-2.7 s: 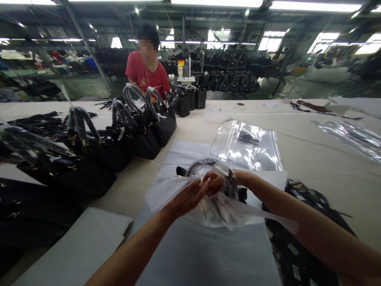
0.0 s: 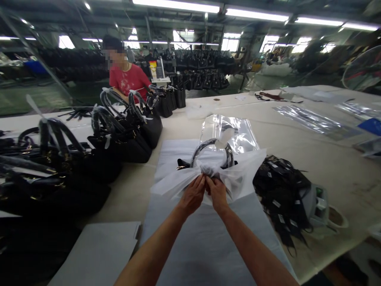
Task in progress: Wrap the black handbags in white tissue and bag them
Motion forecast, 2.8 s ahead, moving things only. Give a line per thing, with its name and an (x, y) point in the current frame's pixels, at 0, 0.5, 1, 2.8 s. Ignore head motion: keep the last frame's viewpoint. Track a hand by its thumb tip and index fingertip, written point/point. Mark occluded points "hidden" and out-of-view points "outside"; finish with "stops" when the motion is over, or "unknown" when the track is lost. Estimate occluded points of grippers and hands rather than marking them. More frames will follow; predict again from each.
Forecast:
black handbag with gold emblem: (207, 176) (208, 176) (208, 177) (218, 211)
white tissue sheet: (211, 179) (213, 181) (213, 181) (225, 211)
left hand: (201, 190)/(207, 180) (201, 188)/(207, 179) (196, 189)/(207, 179) (232, 202)/(226, 184)
right hand: (206, 175)/(206, 184) (205, 169)/(205, 180) (203, 176)/(206, 183) (300, 243)/(298, 246)

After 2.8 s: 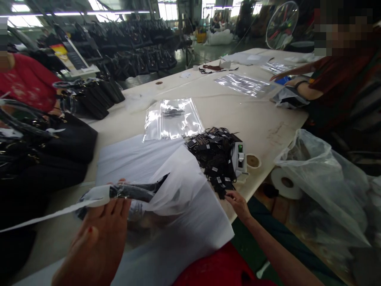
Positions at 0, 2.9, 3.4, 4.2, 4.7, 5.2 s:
black handbag with gold emblem: (128, 211) (128, 218) stops
white tissue sheet: (149, 203) (142, 222) stops
black hang tag: hidden hidden (226, 175) (181, 222) (149, 242) outside
left hand: (90, 211)/(105, 189) (202, 251)/(202, 244) unknown
right hand: (224, 195)/(225, 197) (260, 165)/(257, 166) (222, 167)/(223, 170) (187, 211)/(190, 210) (150, 249)/(156, 250) (135, 244)/(143, 243)

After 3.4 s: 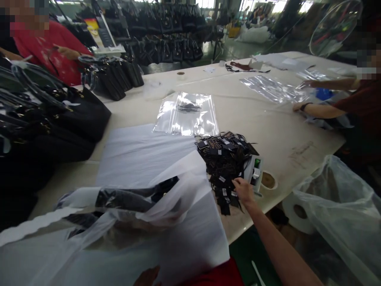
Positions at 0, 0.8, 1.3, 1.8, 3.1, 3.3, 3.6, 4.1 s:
black handbag with gold emblem: (122, 214) (122, 214) (122, 214) (122, 214) (103, 233) (106, 229) (108, 227) (100, 226)
white tissue sheet: (140, 218) (140, 218) (140, 218) (140, 218) (114, 245) (114, 244) (113, 243) (104, 238)
black hang tag: (234, 189) (175, 243) (134, 255) outside (107, 258) (109, 252) (114, 247) (114, 251)
right hand: (231, 179)/(231, 182) (185, 232)/(188, 229) (134, 265)/(140, 266) (118, 255)/(128, 252) (91, 231)/(99, 230) (88, 231)/(98, 232) (94, 229)/(105, 231) (105, 233)/(119, 228)

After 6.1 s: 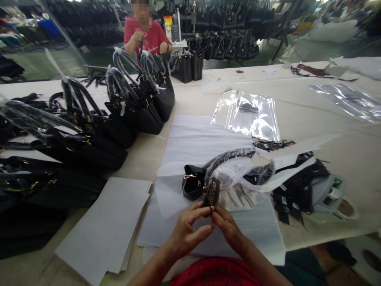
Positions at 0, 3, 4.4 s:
black handbag with gold emblem: (63, 187) (63, 187) (122, 176)
left hand: (211, 227)/(215, 213) (52, 213)/(44, 213) unknown

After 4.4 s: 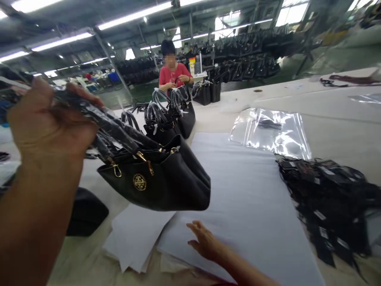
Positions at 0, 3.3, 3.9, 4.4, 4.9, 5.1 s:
black handbag with gold emblem: (158, 176) hidden hidden hidden (226, 179) (226, 179)
white tissue sheet: (238, 203) (238, 203) (233, 139) (237, 126) (250, 135) (253, 146)
right hand: (189, 247)/(185, 224) (228, 145)/(226, 143) (226, 155)/(226, 153) (229, 145)/(227, 142) (232, 143)/(230, 139) (231, 151)/(232, 151)

